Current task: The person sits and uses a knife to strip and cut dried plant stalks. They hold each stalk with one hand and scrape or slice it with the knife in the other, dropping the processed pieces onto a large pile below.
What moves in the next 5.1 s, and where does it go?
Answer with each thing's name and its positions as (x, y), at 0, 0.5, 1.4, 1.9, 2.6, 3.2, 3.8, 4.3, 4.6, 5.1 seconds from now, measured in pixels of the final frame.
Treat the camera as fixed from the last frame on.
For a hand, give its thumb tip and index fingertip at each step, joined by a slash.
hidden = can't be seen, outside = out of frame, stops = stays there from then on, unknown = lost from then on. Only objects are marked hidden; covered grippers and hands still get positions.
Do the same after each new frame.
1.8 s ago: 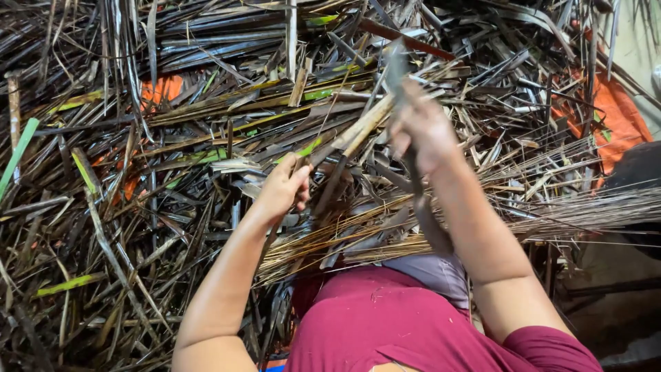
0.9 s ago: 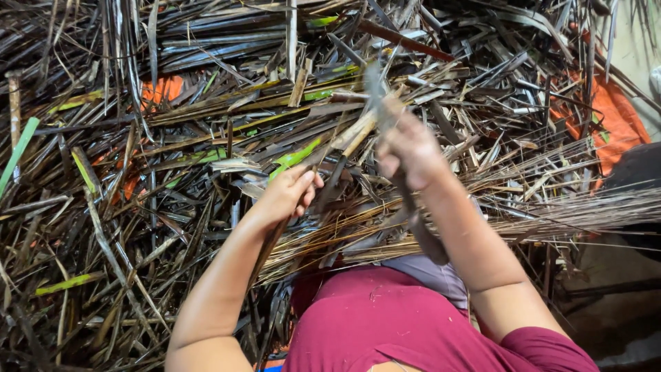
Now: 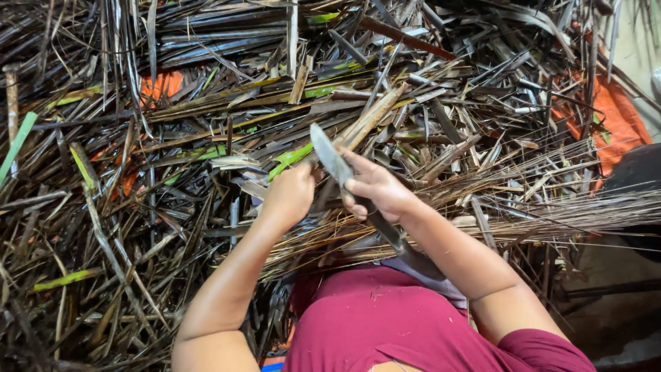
large knife with dark handle: (364, 202) (407, 164) (366, 202) (363, 199) (373, 180) (378, 182) (370, 176) (449, 99) (488, 87) (430, 145)
dried brown palm leaf: (320, 167) (316, 163) (319, 161) (68, 131) (399, 126) (384, 113) (359, 120) (348, 112) (341, 119) (337, 107)
left hand: (315, 175)/(313, 180) (305, 175)/(307, 184) (307, 168)/(315, 177) (26, 97)/(20, 95) (323, 180)/(324, 176) (310, 163)/(311, 162) (314, 158)/(316, 158) (243, 167)/(251, 159) (181, 164)/(186, 160) (262, 144)/(269, 141)
right hand: (346, 187)/(338, 148) (398, 123)/(397, 93) (347, 182)/(343, 147) (354, 187)/(338, 151) (369, 161)/(355, 146) (368, 161)/(368, 146) (356, 159)/(353, 131) (446, 49)/(446, 29) (510, 41)/(506, 25) (434, 81)/(435, 65)

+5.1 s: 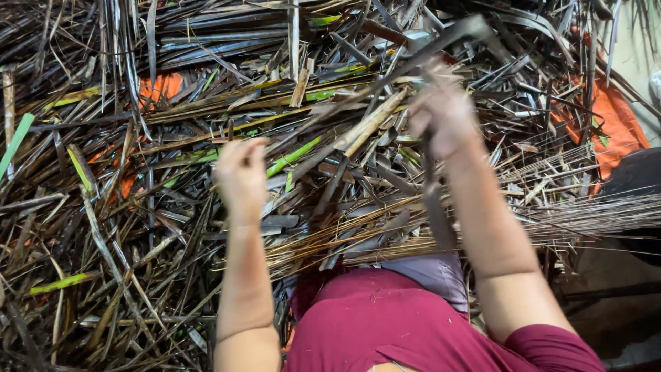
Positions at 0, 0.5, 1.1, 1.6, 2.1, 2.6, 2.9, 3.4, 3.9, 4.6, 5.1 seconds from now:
large knife with dark handle: (428, 150) (360, 183) (430, 137) (452, 132) (362, 188) (395, 161) (422, 147) (466, 128) (443, 152) (509, 135) (510, 187)
dried brown palm leaf: (336, 112) (334, 142) (323, 149) (302, 133) (330, 146) (328, 148) (327, 147) (254, 169) (134, 147) (366, 217) hidden
left hand: (260, 149)/(267, 145) (318, 150)/(324, 150) (261, 183)/(269, 178) (221, 161)/(222, 157) (321, 151)/(321, 154) (306, 169)/(309, 165) (277, 185)/(282, 181) (193, 198)/(195, 190) (160, 196)/(163, 189) (356, 236)/(364, 218) (361, 129)/(363, 111)
right hand: (432, 86)/(434, 71) (345, 163)/(338, 128) (423, 95)/(418, 68) (449, 100)/(452, 64) (349, 173)/(343, 132) (389, 138)/(384, 98) (420, 119)/(421, 77) (474, 95)/(487, 56) (439, 112)/(435, 96) (524, 103)/(525, 78) (553, 130)/(562, 110)

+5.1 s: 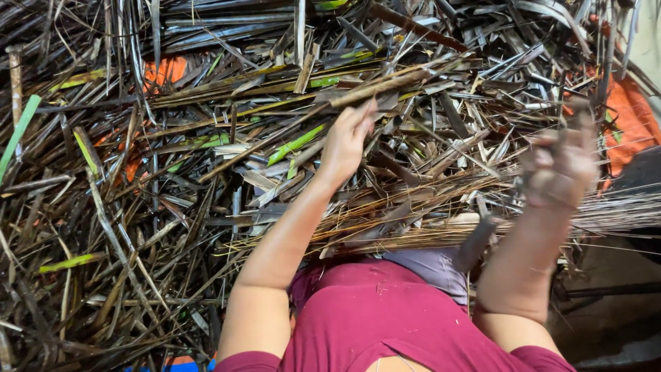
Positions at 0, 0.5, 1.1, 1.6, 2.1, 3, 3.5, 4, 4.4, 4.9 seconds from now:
large knife with dark handle: (522, 186) (455, 191) (396, 195) (393, 194) (395, 197) (366, 200) (389, 159) (425, 141) (371, 189) (402, 154)
green and brown palm leaf: hidden hidden (271, 93) (276, 85) (247, 86) (312, 194) (312, 195) (313, 196) (320, 196) (321, 199)
left hand: (370, 121)/(373, 103) (335, 224)/(337, 216) (310, 86)/(319, 84) (322, 95)/(318, 89) (302, 41)/(300, 55) (339, 164)/(335, 178) (331, 158)/(338, 168) (331, 163)/(333, 163) (339, 158)/(342, 161) (344, 165)/(348, 167)

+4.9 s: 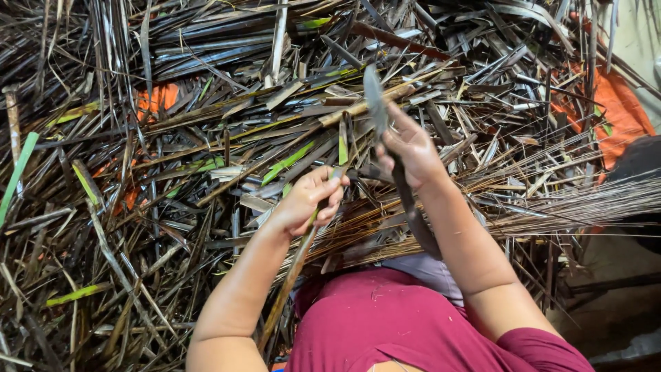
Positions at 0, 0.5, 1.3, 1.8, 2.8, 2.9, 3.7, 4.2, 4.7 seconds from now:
large knife with dark handle: (395, 163) (367, 203) (391, 183) (362, 208) (364, 205) (364, 206) (365, 198) (393, 167) (394, 166)
green and brown palm leaf: (317, 215) (320, 205) (323, 195) (324, 192) (321, 200) (321, 200) (327, 184) (328, 176) (326, 174)
left hand: (338, 180)/(342, 181) (335, 177)/(334, 177) (328, 177)/(331, 182) (329, 171)/(338, 166) (327, 176)/(334, 176) (330, 179)/(338, 174) (324, 184)/(329, 177) stops
right hand: (391, 131)/(395, 98) (355, 189)/(349, 152) (381, 160)/(381, 119) (351, 197)/(339, 162) (351, 194)/(341, 154) (352, 193)/(341, 157) (354, 191)/(344, 154) (385, 149)/(384, 111) (384, 139)/(390, 96)

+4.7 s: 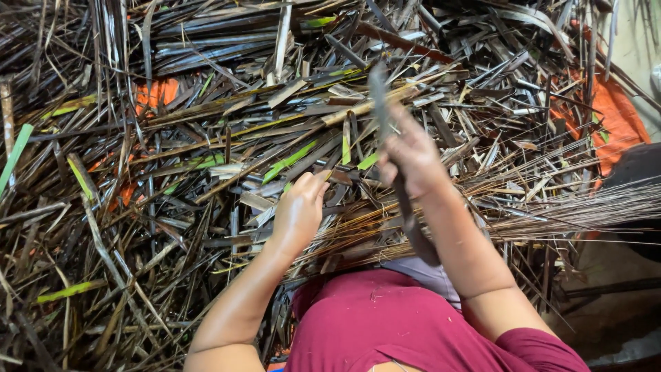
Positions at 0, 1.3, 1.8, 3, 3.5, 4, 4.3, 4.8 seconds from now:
large knife with dark handle: (396, 167) (358, 212) (359, 210) (369, 197) (358, 204) (393, 174) (368, 199) (360, 201)
left hand: (327, 185)/(330, 173) (329, 169)/(321, 169) (331, 171)/(330, 174) (316, 168)/(316, 167) (321, 166)/(321, 167) (315, 180)/(316, 180) (314, 161)/(314, 164) (321, 171)/(320, 169)
right hand: (386, 140)/(393, 97) (347, 198)/(337, 157) (350, 195)/(339, 161) (354, 167)/(346, 131) (342, 189)/(330, 155) (383, 135)/(380, 108) (355, 176)/(349, 145) (344, 183)/(337, 150)

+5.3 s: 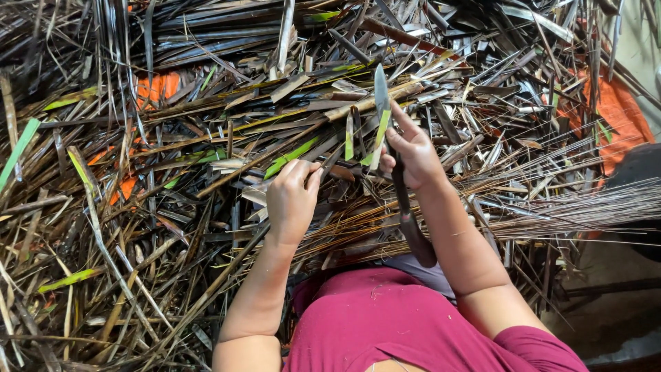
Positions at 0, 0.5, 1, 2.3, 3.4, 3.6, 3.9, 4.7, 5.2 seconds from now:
large knife with dark handle: (396, 167) (411, 171) (395, 182) (401, 162) (356, 203) (357, 202) (378, 181) (356, 202) (364, 194)
green and brown palm leaf: (326, 165) (315, 167) (326, 162) (315, 152) (332, 150) (329, 155) (323, 163) (317, 170) (319, 172)
left hand: (318, 172)/(317, 170) (297, 174)/(298, 173) (313, 178)/(311, 171) (301, 170)/(300, 165) (320, 165)/(315, 168) (319, 166)/(317, 171) (316, 171)/(315, 175) (315, 170)/(310, 172) (312, 177)/(311, 174)
right hand: (388, 131)/(390, 99) (404, 129)/(406, 96) (385, 147)/(382, 115) (392, 129)/(391, 94) (348, 184)/(340, 146) (346, 184)/(337, 156) (369, 160)/(366, 129) (343, 186)/(335, 149) (352, 178)/(347, 138)

